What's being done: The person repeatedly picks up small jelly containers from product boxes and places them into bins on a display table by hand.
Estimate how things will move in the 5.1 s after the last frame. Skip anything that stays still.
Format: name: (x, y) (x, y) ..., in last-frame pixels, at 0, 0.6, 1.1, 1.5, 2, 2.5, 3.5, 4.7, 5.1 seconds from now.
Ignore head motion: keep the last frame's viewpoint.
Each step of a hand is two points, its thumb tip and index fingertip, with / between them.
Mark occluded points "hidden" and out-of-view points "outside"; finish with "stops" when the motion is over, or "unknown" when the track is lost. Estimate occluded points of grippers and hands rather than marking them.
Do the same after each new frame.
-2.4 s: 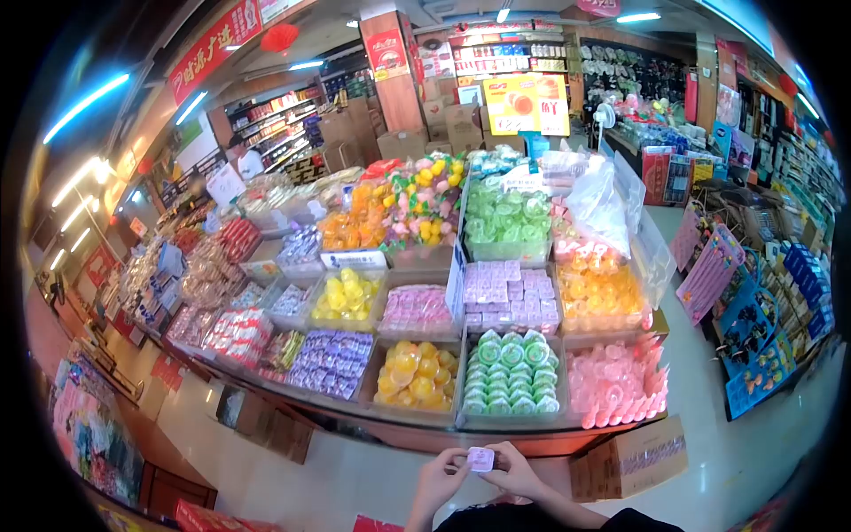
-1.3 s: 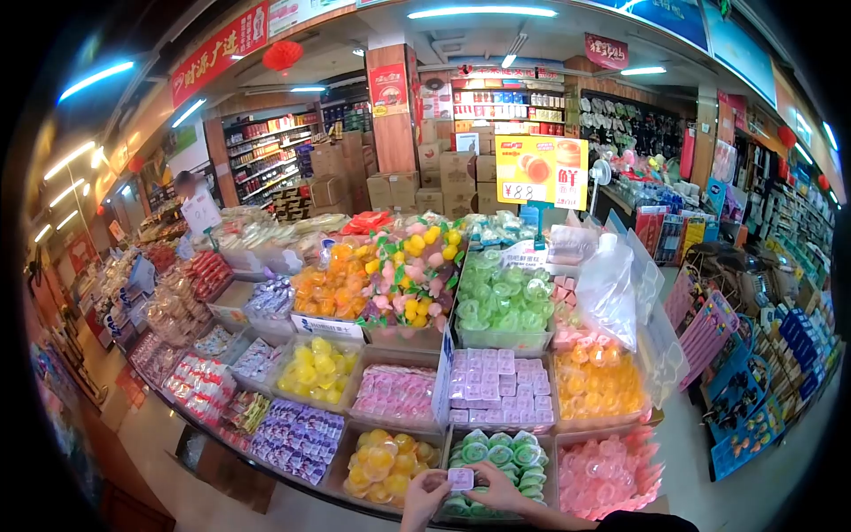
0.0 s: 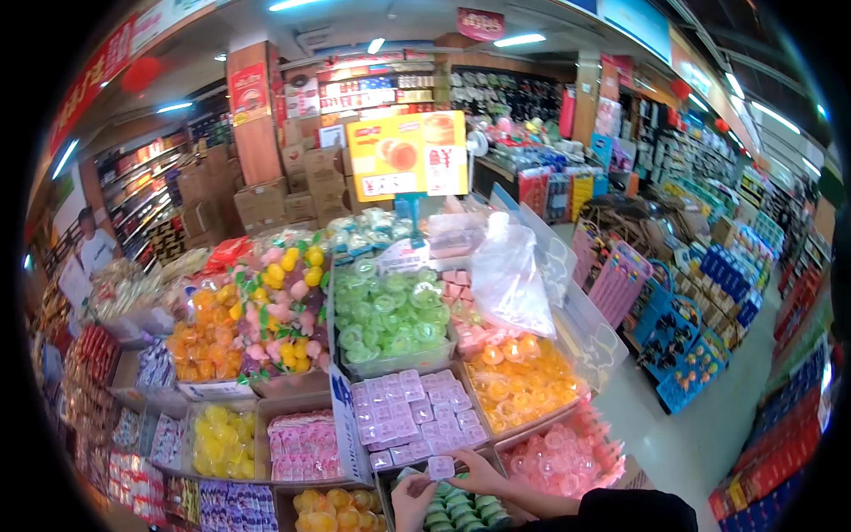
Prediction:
small purple jelly cup: (440, 467) (437, 442) (421, 407) stops
left hand: (431, 483)/(428, 480) (430, 458)/(427, 452) (419, 419)/(414, 414) (421, 459)/(418, 455) outside outside unknown
right hand: (449, 479)/(444, 455) (445, 454)/(443, 430) (428, 417)/(429, 394) (442, 426)/(450, 396) outside outside unknown

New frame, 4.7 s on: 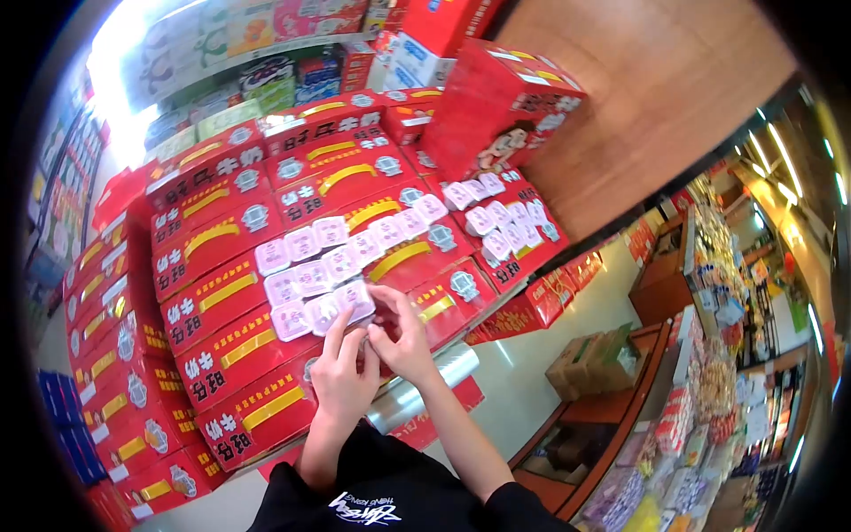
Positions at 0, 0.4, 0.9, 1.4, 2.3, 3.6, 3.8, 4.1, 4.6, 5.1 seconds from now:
small purple jelly cup: (352, 302) (358, 327) (381, 328) (518, 429) outside outside outside outside stops
left hand: (367, 343)/(364, 334) (359, 345)/(361, 339) (359, 338)/(353, 328) (509, 429)/(501, 427) outside outside outside outside outside outside
right hand: (373, 325)/(375, 289) (362, 339)/(360, 306) (388, 330)/(383, 309) (519, 430)/(514, 408) outside outside outside outside outside outside

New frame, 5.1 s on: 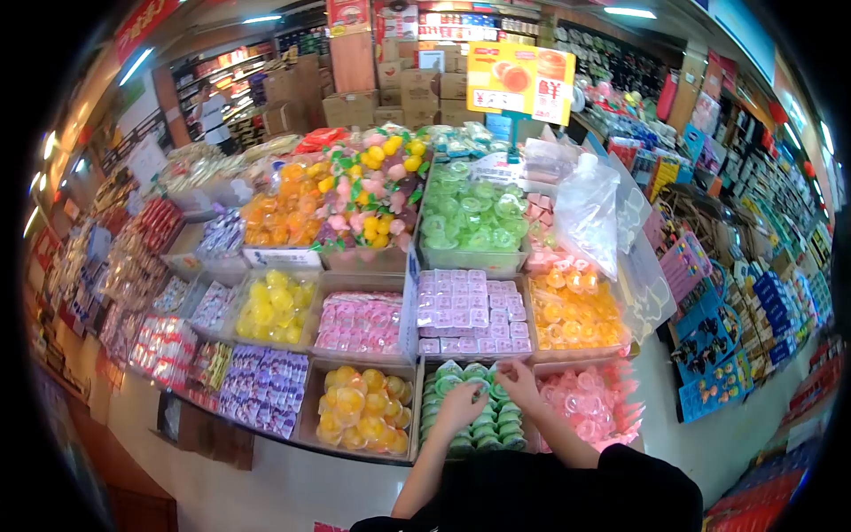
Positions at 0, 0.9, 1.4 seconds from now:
left hand: (487, 396)/(483, 387) (412, 516)/(405, 507) outside
right hand: (495, 376)/(497, 366) (408, 465)/(402, 461) outside

